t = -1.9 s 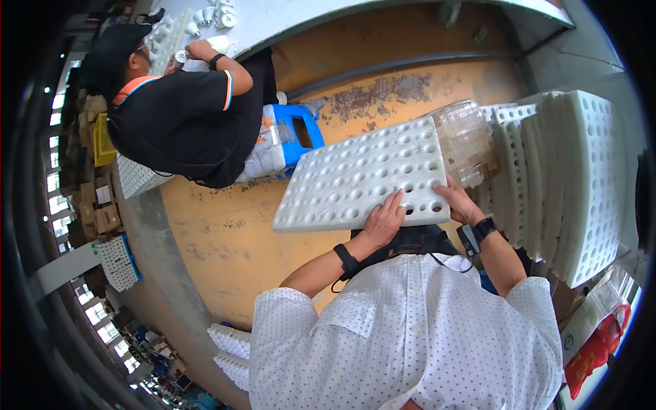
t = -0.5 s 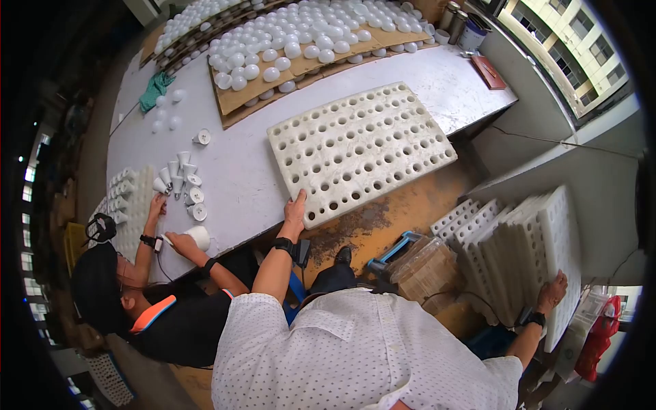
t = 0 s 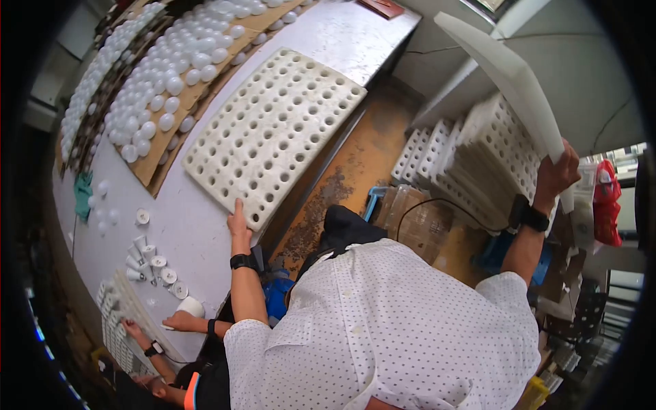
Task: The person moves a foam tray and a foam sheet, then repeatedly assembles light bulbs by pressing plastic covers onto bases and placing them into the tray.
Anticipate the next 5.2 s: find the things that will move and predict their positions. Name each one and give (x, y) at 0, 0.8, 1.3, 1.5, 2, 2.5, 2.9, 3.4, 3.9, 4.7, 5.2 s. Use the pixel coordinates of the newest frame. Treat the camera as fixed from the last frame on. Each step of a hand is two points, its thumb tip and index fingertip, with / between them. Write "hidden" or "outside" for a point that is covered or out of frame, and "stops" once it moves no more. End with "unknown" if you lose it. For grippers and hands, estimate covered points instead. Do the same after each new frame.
white perforated foam tray: (512, 92) (287, 29) (138, 58) (107, 74) (105, 71) (134, 53) (132, 101) (134, 88) (149, 38) (166, 35) (172, 26)
left hand: (238, 198)/(242, 199) (226, 91)/(184, 68) (111, 129)/(100, 129) (90, 140)/(77, 148) (130, 173)/(130, 180) (119, 157)/(121, 161) (116, 148)/(117, 153) (122, 147)/(121, 153) (122, 152)/(114, 158) (126, 50)/(124, 54) (127, 43)/(123, 53)
right hand: (557, 150)/(561, 138) outside outside outside (124, 35)/(110, 40) (130, 49)/(121, 50) (127, 58)/(124, 60) (148, 28)/(135, 31) (156, 3)/(146, 4) outside outside

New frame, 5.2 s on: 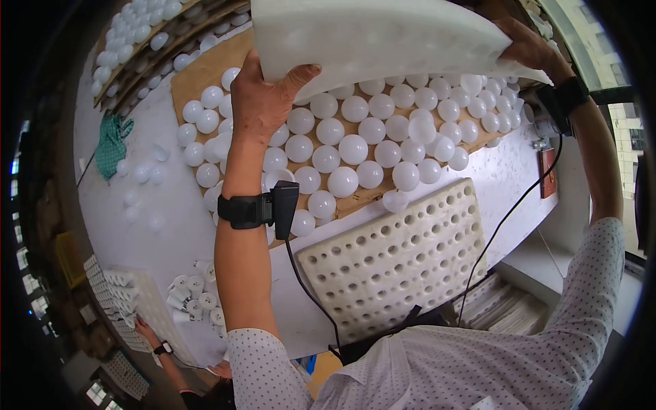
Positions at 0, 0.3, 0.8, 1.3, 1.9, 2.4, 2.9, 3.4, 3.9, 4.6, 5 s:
white perforated foam tray: (390, 43) (435, 134) (436, 273) (404, 273) (391, 245) (378, 269) (376, 260) stops
white LED bulb base: hidden hidden (234, 342) (234, 342) (234, 342) (234, 342) (234, 342) (232, 336) (263, 325) (350, 369) (346, 369)
translucent dome bulb cover: hidden hidden hidden hidden hidden hidden hidden (380, 176) (391, 223) (371, 357) (365, 361)
left hand: (328, 67)/(290, 52) (332, 222)/(301, 192) (378, 340)/(385, 344) (328, 337)/(328, 328) (336, 321)/(327, 312) (323, 328)/(315, 321) (302, 332)/(288, 328) (237, 334)/(235, 332) (264, 330)/(252, 325) (364, 378)/(357, 361) (359, 381)/(354, 364)
right hand: (507, 60)/(486, 26) (580, 167)/(587, 141) (474, 326)/(465, 320) (439, 325)/(436, 321) (476, 254)/(483, 242) (427, 215)/(430, 193) (394, 177)/(390, 151) (373, 192)/(381, 163) (378, 238)/(385, 211) (381, 373)/(357, 347) (371, 375)/(351, 354)

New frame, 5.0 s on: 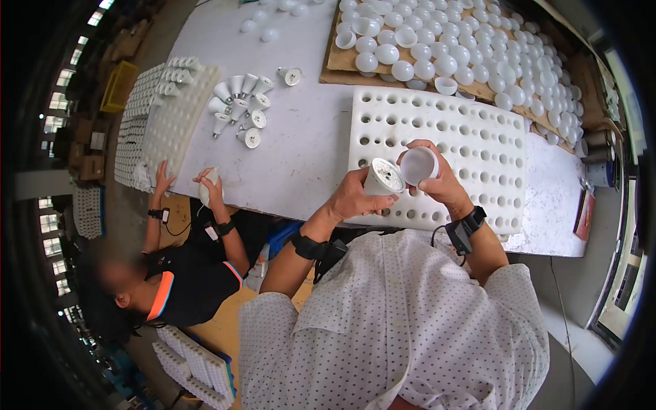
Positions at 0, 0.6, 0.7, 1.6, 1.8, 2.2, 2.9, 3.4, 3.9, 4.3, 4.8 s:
white LED bulb base: (383, 178) (381, 198) (381, 202) (369, 115) (366, 97) (366, 97) hidden hidden hidden hidden hidden
translucent dome bulb cover: (418, 166) (401, 198) (401, 203) (358, 90) (362, 82) stops
white LED bulb base: (250, 136) (250, 136) (250, 136) (250, 136) (252, 138) (274, 145) (341, 166) (405, 181) (399, 193) (394, 200) (385, 178)
translucent dome bulb cover: hidden hidden hidden hidden (440, 76) (457, 85) (457, 134) (446, 171) (426, 191) (414, 204) (406, 172)
left hand: (392, 201)/(395, 183) (388, 219)/(383, 205) (391, 223)/(384, 208) (248, 158)/(240, 147) (245, 144)/(244, 129) (272, 153)/(267, 139) (352, 174)/(354, 159) (413, 203)/(414, 190) (410, 215)/(404, 200) (402, 225)/(394, 206) (392, 204)/(383, 196)
right hand: (418, 185)/(410, 146) (394, 225)/(385, 177) (388, 223)/(381, 182) (360, 98)/(348, 72) (424, 82)/(435, 66) (444, 85)/(454, 79) (448, 143)/(461, 124) (455, 186)/(436, 147) (417, 220)/(411, 167) (399, 224)/(394, 179) (400, 198)/(395, 163)

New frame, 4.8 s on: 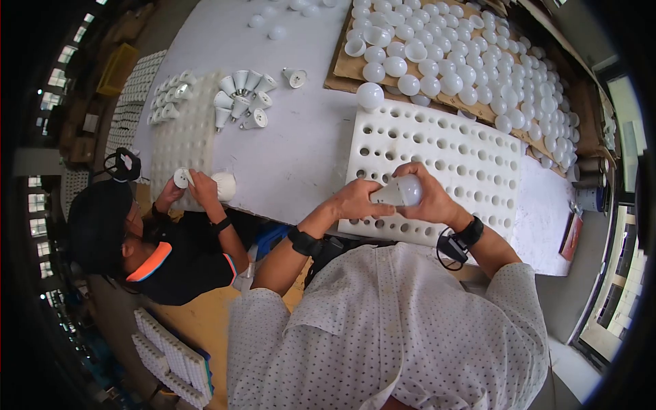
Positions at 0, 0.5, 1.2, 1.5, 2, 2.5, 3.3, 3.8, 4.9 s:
white perforated foam tray: (435, 172) (431, 182) (424, 182) (432, 179) (426, 174) stops
white LED bulb base: (387, 194) (396, 112) hidden hidden hidden hidden hidden hidden hidden
translucent dome bulb cover: (409, 190) (396, 96) stops
white LED bulb base: (256, 119) (256, 119) (256, 119) (256, 119) (256, 119) (268, 129) (390, 202) (392, 206) (383, 228)
translucent dome bulb cover: hidden hidden (515, 147) (523, 149) (539, 150) (488, 214) (428, 201) (429, 204) (400, 231)
left hand: (391, 219)/(382, 210) (356, 196)/(351, 173) (343, 186)/(339, 173) (345, 187)/(340, 174) (300, 152)/(286, 136) (266, 137)/(259, 122) (397, 224)/(404, 208) (397, 231)/(407, 211) (395, 243)/(381, 224)
right hand: (400, 215)/(399, 179) (423, 117)/(435, 89) (501, 217)/(505, 217) (521, 150)/(532, 151) (534, 149)/(544, 143) (475, 223)/(498, 195) (433, 220)/(420, 175) (440, 223)/(420, 181) (390, 241)/(384, 218)

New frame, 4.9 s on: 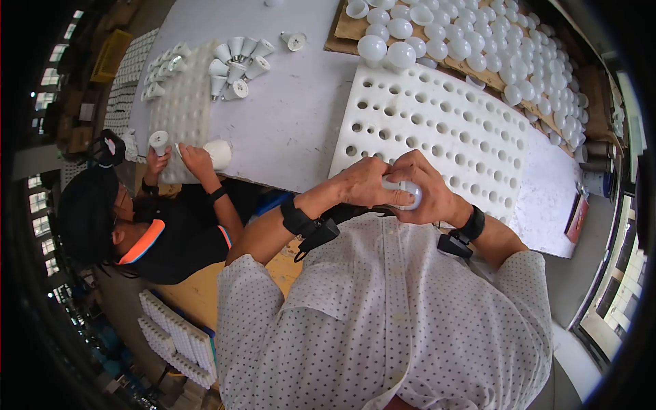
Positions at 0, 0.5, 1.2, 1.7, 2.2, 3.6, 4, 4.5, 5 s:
white LED bulb base: (391, 191) (394, 186) (401, 135) hidden hidden hidden hidden hidden hidden
translucent dome bulb cover: (409, 195) (414, 185) (420, 123) (431, 63) stops
white LED bulb base: (238, 89) (238, 89) (238, 89) (238, 89) (238, 89) (410, 151) (400, 177) (394, 183) (402, 193)
translucent dome bulb cover: hidden hidden hidden (477, 74) (483, 88) (451, 149) (425, 180) (410, 187) (419, 195)
left hand: (404, 207)/(388, 187) (413, 182)/(401, 187) (386, 136)/(385, 140) (353, 134)/(345, 131) (299, 106)/(289, 97) (422, 174)/(425, 160) (405, 201)/(398, 185) (409, 195)/(392, 183) (413, 199)/(396, 186)
right hand: (399, 205)/(392, 178) (403, 201)/(397, 171) (409, 138)/(419, 106) (469, 66)/(473, 66) (479, 86)/(485, 88) (470, 160)/(443, 125) (416, 209)/(412, 153) (404, 207)/(396, 165) (407, 200)/(405, 180)

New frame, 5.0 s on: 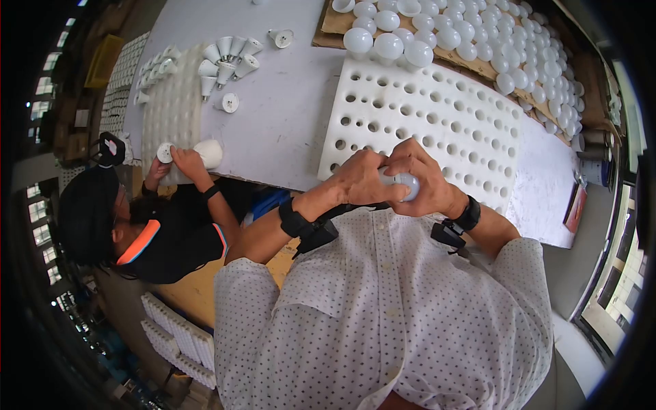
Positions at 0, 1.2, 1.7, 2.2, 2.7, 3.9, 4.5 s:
white LED bulb base: (390, 186) (381, 152) hidden hidden hidden hidden hidden
translucent dome bulb cover: (407, 187) (399, 136) (455, 66) (446, 60) stops
white LED bulb base: (230, 102) (230, 102) (230, 102) (230, 102) (236, 102) (387, 159) (385, 185)
translucent dome bulb cover: hidden hidden hidden (504, 82) (499, 101) (429, 147) (407, 184)
left hand: (400, 191)/(384, 178) (378, 116)/(403, 148) (368, 126)/(373, 134) (251, 117)/(245, 112) (235, 113)/(227, 98) (394, 177)/(402, 155) (397, 202)/(390, 186)
right hand: (395, 193)/(391, 172) (387, 157)/(395, 119) (443, 76)/(462, 52) (494, 82)/(510, 75) (502, 99)/(504, 87) (440, 163)/(417, 122) (388, 201)/(387, 160)

